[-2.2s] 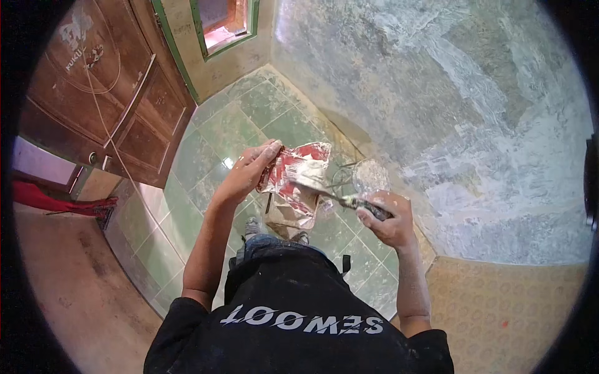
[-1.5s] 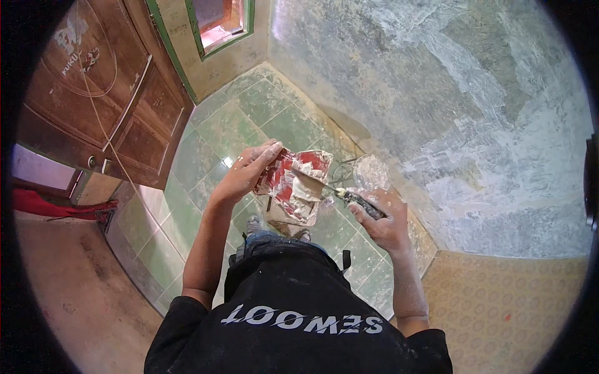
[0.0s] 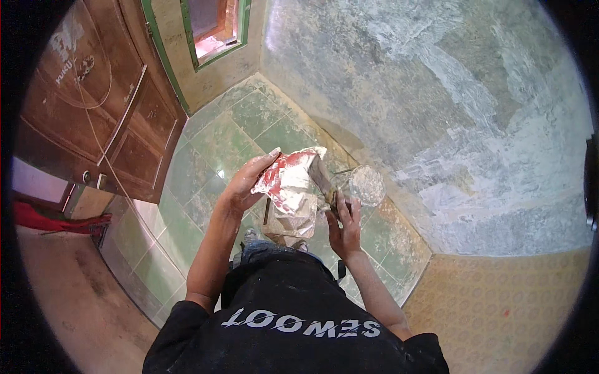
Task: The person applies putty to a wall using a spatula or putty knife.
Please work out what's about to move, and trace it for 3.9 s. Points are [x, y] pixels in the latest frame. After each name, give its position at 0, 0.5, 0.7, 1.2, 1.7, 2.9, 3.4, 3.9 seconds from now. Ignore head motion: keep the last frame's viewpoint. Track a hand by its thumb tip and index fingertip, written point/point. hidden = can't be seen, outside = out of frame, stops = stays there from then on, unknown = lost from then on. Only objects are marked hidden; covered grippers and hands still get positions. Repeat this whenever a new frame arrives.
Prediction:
red plastic putty scraper: [288, 178] [297, 180] [272, 173] [256, 196] [250, 216] [332, 203] [437, 221] [464, 215]
metal putty knife with dark handle: [328, 191] [333, 192] [343, 198] [311, 222] [288, 211] hidden hidden hidden
left hand: [274, 151]/[287, 160] [284, 153]/[298, 161] [261, 157]/[276, 160] [247, 203]/[250, 204] [243, 221]/[246, 225] [325, 212]/[325, 218] [424, 239]/[417, 243] [335, 177]/[329, 183]
right hand: [329, 212]/[337, 192] [333, 214]/[342, 193] [341, 224]/[350, 202] [314, 228]/[316, 227] [287, 214]/[293, 210] [339, 224]/[332, 219] [436, 235]/[432, 228] [465, 218]/[463, 215]

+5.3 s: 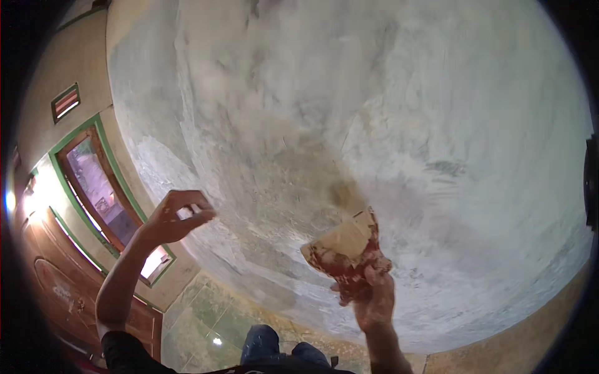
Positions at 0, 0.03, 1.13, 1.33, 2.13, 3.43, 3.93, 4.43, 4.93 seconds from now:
red plastic putty scraper: [348, 253] [344, 249] [271, 210] [272, 203] [262, 236] [228, 198] [222, 201] [207, 191] [202, 172]
left hand: [222, 222]/[220, 223] [208, 222]/[206, 225] [245, 210]/[252, 225] [247, 200]/[263, 212] [237, 238]/[240, 245] [208, 198]/[218, 200] [198, 203]/[215, 207] [182, 193]/[193, 195] [189, 165]/[201, 171]
right hand: [371, 269]/[357, 260] [365, 265]/[350, 256] [283, 222]/[274, 229] [283, 213]/[274, 220] [260, 250]/[260, 253] [231, 208]/[226, 210] [217, 210]/[214, 213] [199, 202]/[197, 206] [204, 174]/[199, 175]

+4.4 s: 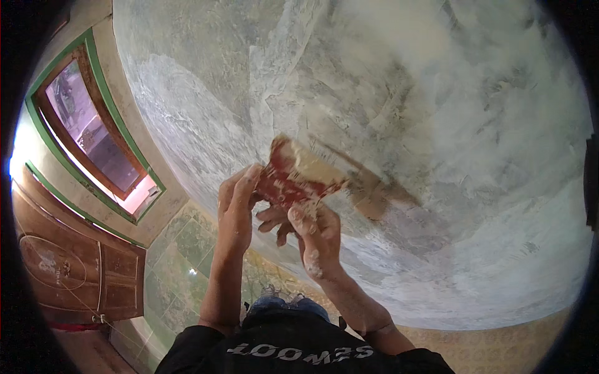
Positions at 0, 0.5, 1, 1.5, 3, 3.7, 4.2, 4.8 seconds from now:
red plastic putty scraper: [298, 177] [296, 145] [302, 207] [325, 171] [319, 216] [336, 233] [407, 193] [379, 256]
left hand: [243, 169]/[258, 169] [270, 126]/[284, 137] [267, 206]/[281, 215] [292, 161]/[311, 176] [291, 223]/[300, 231] [316, 238]/[317, 249] [378, 201]/[378, 212] [355, 254]/[361, 266]
right hand: [296, 205]/[276, 198] [311, 157]/[287, 148] [304, 235]/[286, 227] [335, 193]/[312, 183] [314, 244]/[304, 237] [330, 258]/[327, 253] [380, 235]/[393, 215] [380, 276]/[362, 285]

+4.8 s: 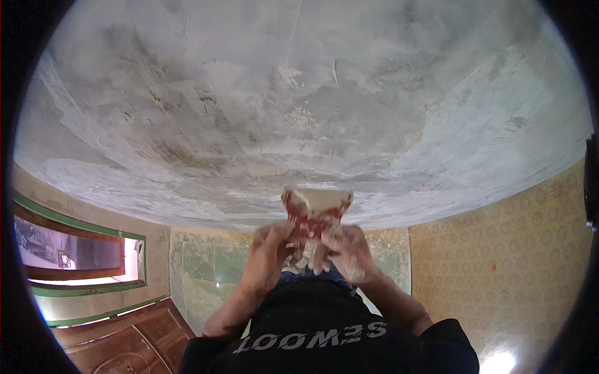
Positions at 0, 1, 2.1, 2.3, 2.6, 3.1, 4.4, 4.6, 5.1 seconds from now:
red plastic putty scraper: [316, 210] [337, 125] [313, 215] [314, 212] [333, 190] [352, 208] [428, 147] [353, 169] [338, 156]
left hand: [286, 223]/[302, 231] [306, 168]/[313, 181] [297, 230]/[301, 238] [298, 225]/[306, 232] [305, 204]/[319, 217] [330, 248]/[336, 255] [204, 234]/[214, 232] stops
right hand: [327, 235]/[315, 251] [348, 188]/[334, 177] [318, 237]/[314, 241] [324, 228]/[316, 237] [349, 209]/[333, 219] [341, 238]/[335, 229] [405, 194]/[423, 145] [355, 198]/[344, 168] [353, 185]/[348, 170]

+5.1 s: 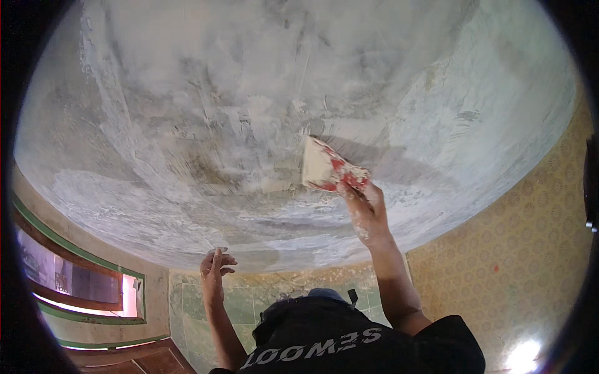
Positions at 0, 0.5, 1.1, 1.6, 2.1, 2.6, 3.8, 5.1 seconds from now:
red plastic putty scraper: [330, 168] [373, 143] [374, 151] [311, 213] [298, 214] [285, 234] [278, 204] [297, 227]
left hand: [218, 251]/[226, 250] [218, 244]/[226, 244] [222, 244]/[230, 244] [233, 254]/[240, 255] [303, 248]/[306, 253] [273, 245]/[283, 252] [268, 203]/[279, 205] [281, 248]/[290, 249]
right hand: [344, 189]/[339, 179] [377, 176]/[371, 146] [371, 180]/[369, 155] [316, 237]/[315, 222] [311, 231]/[303, 225] [301, 240]/[295, 255] [299, 198]/[281, 207] [311, 246]/[298, 244]

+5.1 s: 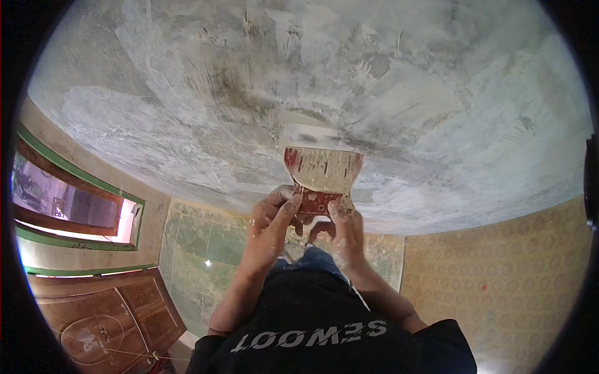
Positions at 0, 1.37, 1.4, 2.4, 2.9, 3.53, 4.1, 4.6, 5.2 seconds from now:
red plastic putty scraper: [322, 177] [296, 171] [294, 170] [283, 194] [284, 196] [294, 195] [308, 175] [294, 173] [302, 160]
left hand: [299, 196]/[307, 199] [229, 224]/[232, 210] [228, 224]/[230, 210] [227, 231]/[232, 219] [260, 224]/[270, 227] [283, 210]/[292, 219] [228, 212]/[242, 223] [216, 215]/[228, 226] [221, 210]/[233, 221]
right hand: [332, 202]/[317, 196] [297, 171]/[294, 169] [296, 170]/[293, 168] [299, 217]/[285, 210] [296, 218]/[285, 211] [305, 212]/[292, 209] [320, 192]/[312, 182] [301, 180]/[295, 175] [311, 172]/[300, 166]

